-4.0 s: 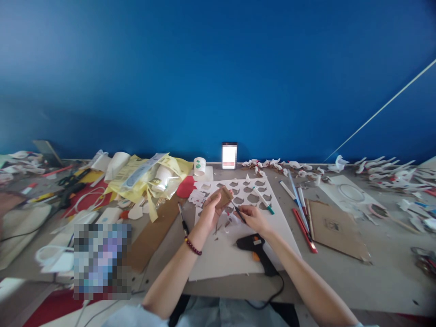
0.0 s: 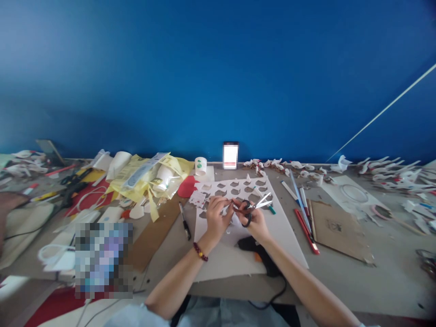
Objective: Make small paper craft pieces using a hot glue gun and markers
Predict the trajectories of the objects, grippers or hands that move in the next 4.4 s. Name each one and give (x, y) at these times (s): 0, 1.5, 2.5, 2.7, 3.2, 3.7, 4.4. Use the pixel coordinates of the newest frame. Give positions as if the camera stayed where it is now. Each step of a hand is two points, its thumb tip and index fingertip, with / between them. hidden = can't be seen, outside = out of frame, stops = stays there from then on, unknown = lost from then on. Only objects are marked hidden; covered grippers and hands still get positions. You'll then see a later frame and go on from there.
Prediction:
black-handled scissors: (254, 208) (256, 205) (260, 199) (259, 194) (244, 200) (241, 204) (239, 209)
small brown cardboard piece: (231, 205) (234, 204) (234, 203) (231, 202) (228, 198) stops
right hand: (236, 213)/(241, 212) (240, 209)/(247, 208) (244, 205)/(251, 204) (244, 203)/(250, 201) (248, 204)/(252, 207) (247, 209)/(249, 209) (236, 198)/(230, 195)

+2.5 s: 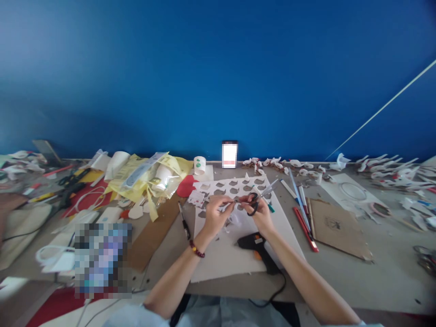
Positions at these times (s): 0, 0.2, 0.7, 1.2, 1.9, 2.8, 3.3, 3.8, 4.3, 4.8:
black-handled scissors: (259, 198) (258, 193) (244, 199) (240, 203) (238, 209) stops
small brown cardboard piece: (234, 202) (230, 202) (227, 197) (227, 198) (229, 195) (229, 195) (228, 194) (229, 194) (230, 193) (227, 191)
left hand: (233, 204)/(232, 202) (230, 203)/(231, 201) (228, 201)/(229, 197) (228, 202)/(229, 196) (228, 204)/(232, 201) (227, 199)/(227, 197) (226, 200)/(228, 197) (227, 202)/(230, 196) (228, 204)/(232, 192) (223, 200)/(227, 188)
right hand: (244, 204)/(250, 202) (243, 202)/(250, 200) (248, 203)/(251, 206) (247, 208)/(248, 208) (235, 197)/(230, 194) (233, 196)/(230, 196) (233, 195)/(230, 196) (234, 195)/(231, 197) (235, 193)/(232, 195) (229, 196)/(228, 187)

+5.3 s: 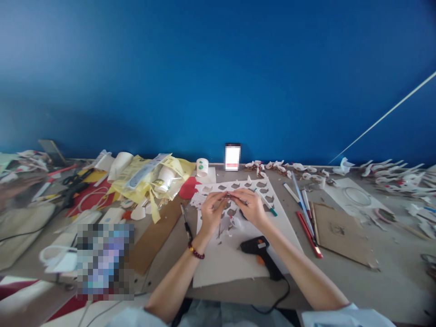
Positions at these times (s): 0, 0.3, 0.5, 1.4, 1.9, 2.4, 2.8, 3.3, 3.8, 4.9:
left hand: (226, 200)/(227, 193) (227, 200)/(229, 198) (227, 201)/(229, 200) (228, 202)/(229, 201) (228, 203)/(228, 205) (228, 203)/(227, 206) (228, 203)/(227, 203) (226, 199)/(224, 196) (228, 199)/(225, 197) (222, 197)/(221, 193)
right hand: (235, 197)/(227, 194) (235, 198)/(231, 198) (235, 199)/(232, 199) (235, 200)/(233, 201) (234, 201)/(233, 202) (234, 201)/(233, 200) (234, 201)/(234, 201) (232, 202)/(232, 200) (232, 203)/(233, 201) (248, 212)/(250, 210)

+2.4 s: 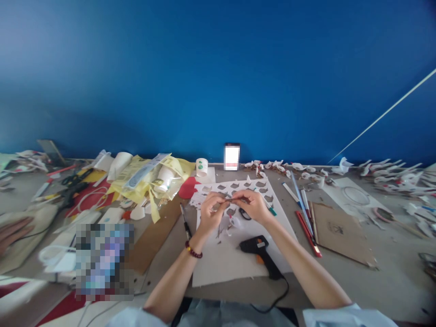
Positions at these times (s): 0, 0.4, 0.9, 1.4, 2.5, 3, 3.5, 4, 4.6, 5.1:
black-handled scissors: (242, 212) (242, 212) (242, 212) (242, 212) (242, 209) (246, 195) (239, 207) (240, 206) (238, 204) (237, 204)
small brown cardboard piece: (228, 200) (228, 200) (229, 198) (228, 198) (222, 197) (216, 193) stops
left hand: (227, 203)/(226, 206) (227, 202)/(226, 203) (225, 199)/(223, 196) (227, 199)/(224, 196) (222, 197)/(220, 192) (214, 193)/(213, 187) (213, 192)/(212, 186) (216, 194)/(214, 187) stops
right hand: (234, 201)/(232, 200) (233, 201)/(233, 200) (231, 202)/(231, 200) (231, 202)/(233, 200) (247, 212)/(249, 209) (247, 203)/(246, 202) (249, 213)/(249, 217) (247, 207)/(248, 215) (244, 207)/(246, 217) (241, 205)/(247, 215)

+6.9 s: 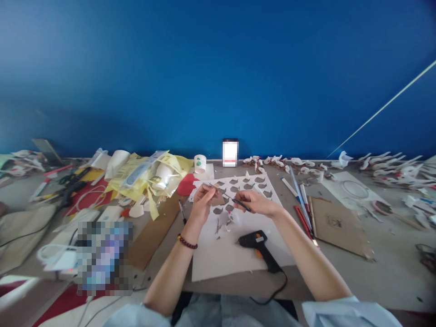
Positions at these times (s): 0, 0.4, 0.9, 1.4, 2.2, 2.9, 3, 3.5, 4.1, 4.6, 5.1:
black-handled scissors: (233, 200) (230, 200) (229, 199) (230, 199) (230, 199) (237, 186) (237, 186) (236, 187) (242, 189) (240, 192) (238, 193)
small brown cardboard piece: (216, 193) (215, 193) (216, 192) (216, 192) (215, 193) (225, 194) (225, 194) (227, 196) stops
left hand: (214, 190)/(210, 193) (216, 192)/(212, 196) (216, 192)/(214, 192) (215, 192)/(216, 189) (214, 192)/(212, 191) (226, 197)/(223, 196) (227, 197)/(225, 197) (227, 199)/(225, 198) (229, 202)/(225, 195) (226, 200)/(224, 197) (227, 200)/(227, 201)
right hand: (233, 205)/(239, 208) (232, 203)/(238, 207) (231, 204)/(238, 207) (232, 204)/(236, 207) (232, 204)/(238, 206) (229, 199)/(234, 194) stops

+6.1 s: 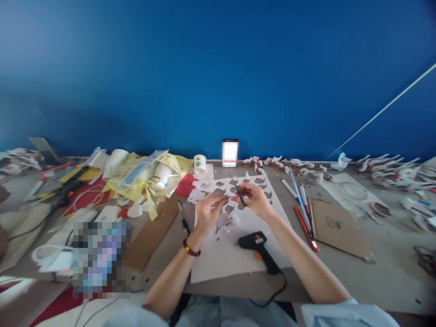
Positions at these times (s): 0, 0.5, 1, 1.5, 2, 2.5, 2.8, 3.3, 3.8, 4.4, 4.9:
black-handled scissors: (239, 193) (236, 194) (237, 194) (239, 195) (239, 195) (240, 188) (241, 187) (241, 186) (241, 186) (240, 186) (234, 203)
right hand: (231, 199)/(236, 196) (230, 202)/(231, 197) (232, 204)/(232, 201) (231, 201)/(234, 200) (233, 200)/(235, 202) (231, 201)/(231, 198) (232, 201)/(231, 199) (232, 199)/(232, 197) (233, 198)/(231, 197) (231, 198)/(233, 198) (232, 213)/(233, 212)

